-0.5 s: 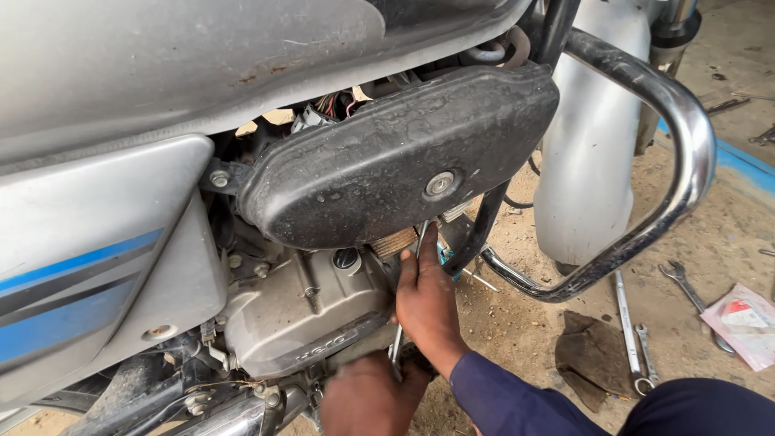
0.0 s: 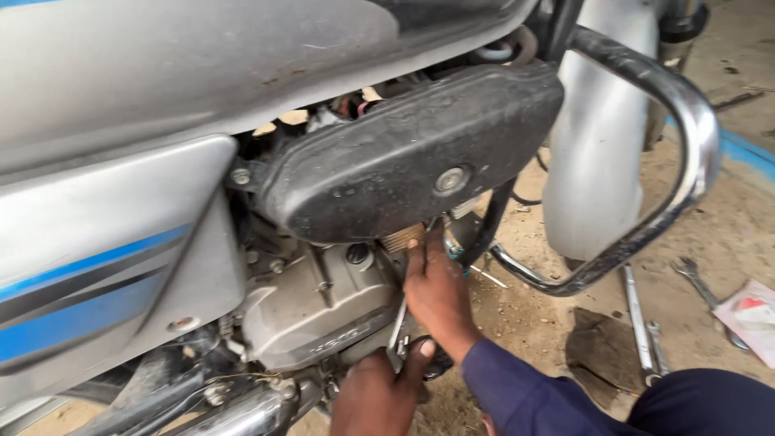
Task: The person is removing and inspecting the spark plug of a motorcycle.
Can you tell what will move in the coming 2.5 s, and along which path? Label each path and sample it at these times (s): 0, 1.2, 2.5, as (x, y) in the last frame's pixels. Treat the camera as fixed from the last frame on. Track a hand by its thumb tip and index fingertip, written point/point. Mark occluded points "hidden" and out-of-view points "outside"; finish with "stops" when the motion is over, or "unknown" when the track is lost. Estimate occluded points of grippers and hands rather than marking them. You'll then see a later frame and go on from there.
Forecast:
silver metal spanner: (403, 309) (402, 295) (420, 300)
left hand: (427, 347)/(403, 380) (388, 317)/(405, 353) (442, 364)/(416, 379)
right hand: (415, 242)/(440, 215) (414, 237)/(441, 212) (422, 259)/(453, 213)

